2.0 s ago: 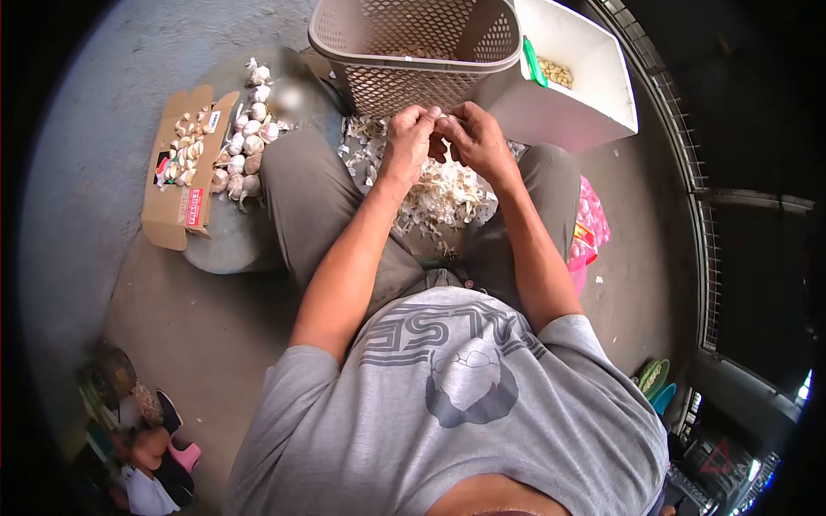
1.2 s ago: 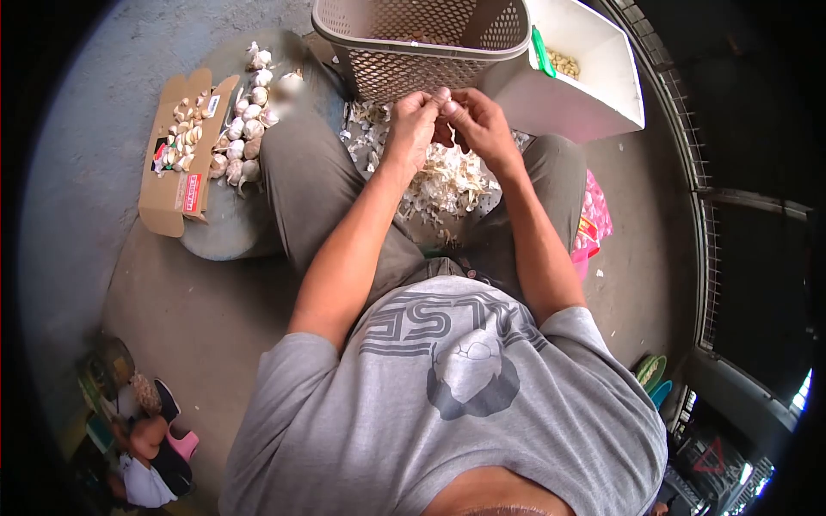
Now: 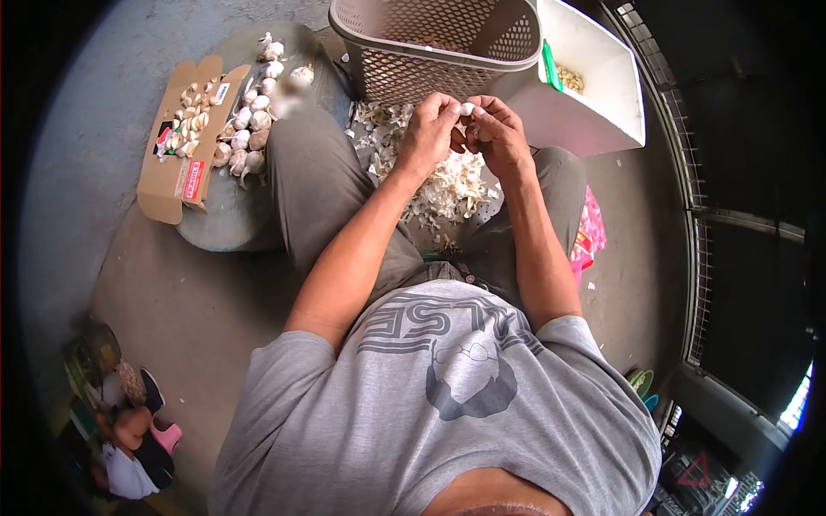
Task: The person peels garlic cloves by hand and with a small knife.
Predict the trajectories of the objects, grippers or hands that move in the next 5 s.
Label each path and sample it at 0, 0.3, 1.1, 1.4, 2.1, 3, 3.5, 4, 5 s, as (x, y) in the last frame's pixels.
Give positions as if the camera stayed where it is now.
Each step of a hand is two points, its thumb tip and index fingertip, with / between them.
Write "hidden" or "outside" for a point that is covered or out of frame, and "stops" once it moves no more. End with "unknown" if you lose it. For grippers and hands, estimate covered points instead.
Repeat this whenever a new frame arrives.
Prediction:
left hand: (458, 105)/(461, 113) (449, 100)/(453, 117) (461, 105)/(463, 113) (469, 108)/(460, 121) (463, 114)/(463, 116) (441, 123)/(446, 111) (466, 113)/(464, 112) (469, 98)/(474, 121) (451, 104)/(458, 112)
right hand: (476, 106)/(470, 104) (457, 115)/(465, 118) (470, 114)/(470, 113) (474, 116)/(477, 118) (473, 114)/(475, 113) (470, 134)/(471, 124) (495, 97)/(468, 90) (474, 104)/(464, 106) (474, 106)/(467, 119)

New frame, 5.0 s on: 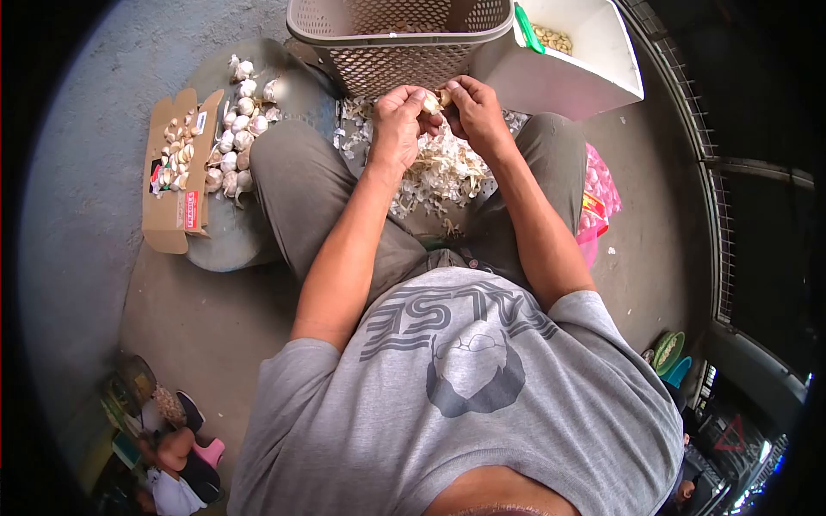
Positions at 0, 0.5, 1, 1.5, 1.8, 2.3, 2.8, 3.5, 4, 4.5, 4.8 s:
right hand: (446, 85)/(442, 99) (442, 88)/(433, 94) (441, 96)/(440, 102) (434, 106)/(436, 90) (440, 94)/(440, 100) (458, 96)/(456, 97) (425, 102)/(424, 85) (430, 96)/(433, 92) (457, 75)/(450, 84) (467, 74)/(453, 78) (436, 86)/(433, 98)

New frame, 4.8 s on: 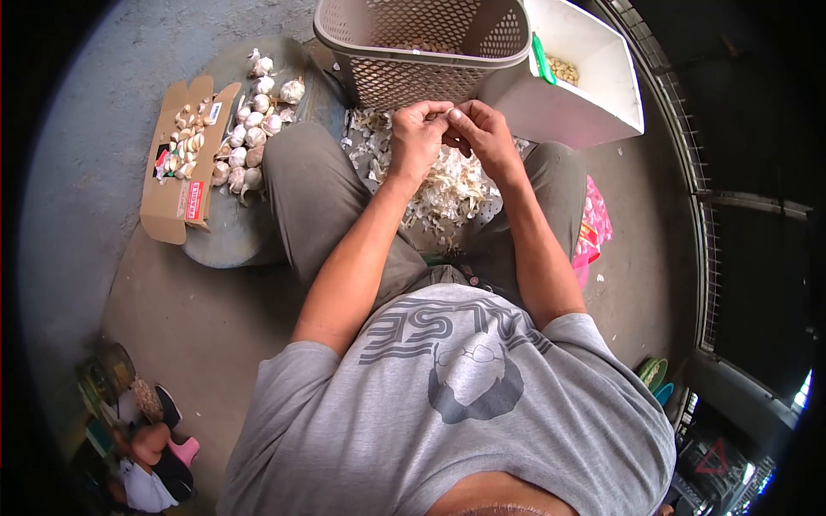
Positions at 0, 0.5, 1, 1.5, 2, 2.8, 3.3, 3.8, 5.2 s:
whole white garlic bulb: (292, 92) (292, 92) (292, 92) (292, 92) (292, 92) (292, 92) (292, 92) (292, 92) (440, 119)
left hand: (452, 111)/(457, 108) (441, 104)/(449, 106) (438, 107)/(441, 112) (432, 101)/(437, 103) (459, 93)/(447, 66) (438, 149)/(430, 135) (436, 139)/(431, 142) (394, 75)/(382, 63) (472, 136)/(472, 99)
right hand: (456, 107)/(451, 118) (466, 108)/(462, 115) (458, 104)/(455, 115) (486, 36)/(471, 38) (534, 58)/(463, 38) (471, 21)/(473, 20) (425, 29)/(423, 23) (496, 154)/(492, 145) (478, 116)/(451, 124)

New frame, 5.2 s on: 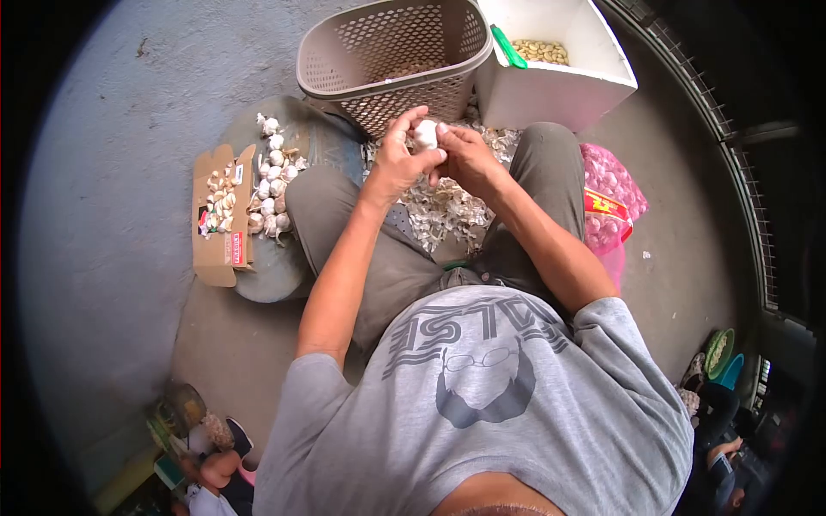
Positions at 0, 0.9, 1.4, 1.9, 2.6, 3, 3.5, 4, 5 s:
whole white garlic bulb: (426, 134) (422, 132) (431, 141) (430, 136) (429, 131) (423, 143) (426, 141) (438, 129) (442, 141)
left hand: (436, 144)/(428, 111) (397, 119)/(415, 125) (410, 125)/(425, 142) (421, 130)/(426, 142) (407, 119)/(419, 131) (400, 124)/(406, 136) (405, 128)/(417, 135) (416, 123)/(426, 136) (422, 132)/(427, 140)
right hand: (437, 124)/(420, 139) (422, 152)/(433, 141) (431, 135)/(438, 143) (432, 153)/(438, 148) (420, 146)/(428, 142) (413, 165)/(419, 163) (413, 162)/(418, 161) (422, 137)/(433, 144) (435, 124)/(430, 140)

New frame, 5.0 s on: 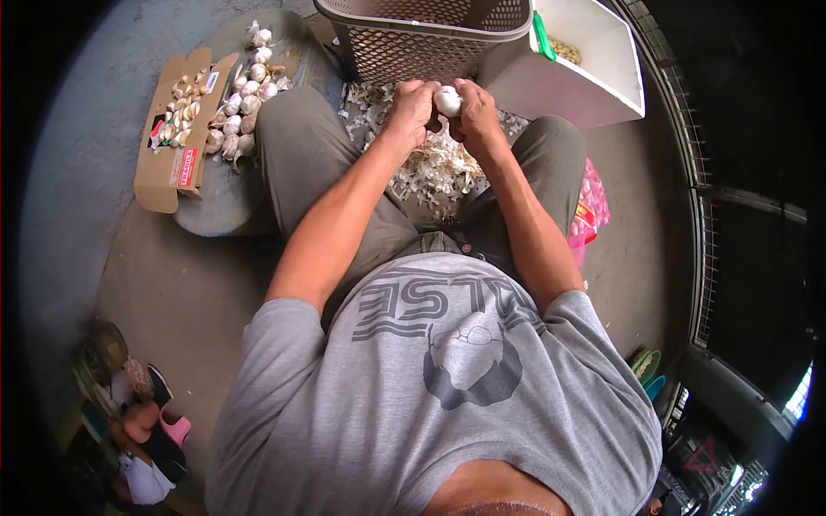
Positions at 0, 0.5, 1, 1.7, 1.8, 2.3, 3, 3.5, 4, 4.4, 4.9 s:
left hand: (439, 83)/(441, 93) (440, 74)/(452, 94) (434, 68)/(447, 87) (448, 74)/(456, 86) (430, 71)/(445, 84) (439, 82)/(448, 95) (437, 78)/(445, 90) (440, 79)/(445, 87) (426, 67)/(436, 94) (424, 61)/(432, 92) (444, 66)/(441, 97)
right hand: (462, 79)/(450, 93) (458, 81)/(454, 95) (445, 86)/(437, 90) (469, 78)/(460, 87) (463, 79)/(454, 88) (465, 81)/(457, 89) (462, 76)/(454, 81) (456, 81)/(447, 82) stops

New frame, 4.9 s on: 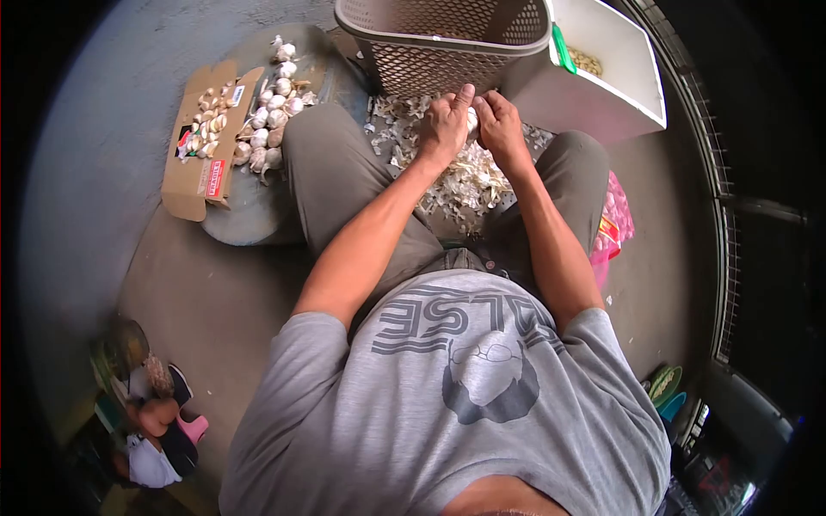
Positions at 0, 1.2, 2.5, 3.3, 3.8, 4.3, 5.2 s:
whole white garlic bulb: (470, 119) (465, 117) (460, 107) (447, 116) (460, 114) (475, 105) (456, 107)
left hand: (466, 83)/(465, 114) (453, 78)/(462, 111) (451, 79)/(464, 101) (444, 91)/(454, 102) (455, 90)/(456, 96) (475, 97)/(473, 104) (452, 92)/(463, 104)
right hand: (476, 96)/(477, 112) (475, 106)/(482, 107) (462, 101)/(466, 106) (462, 113)/(461, 104) (478, 106)/(469, 99) (479, 99)/(477, 103) (460, 113)/(469, 110)

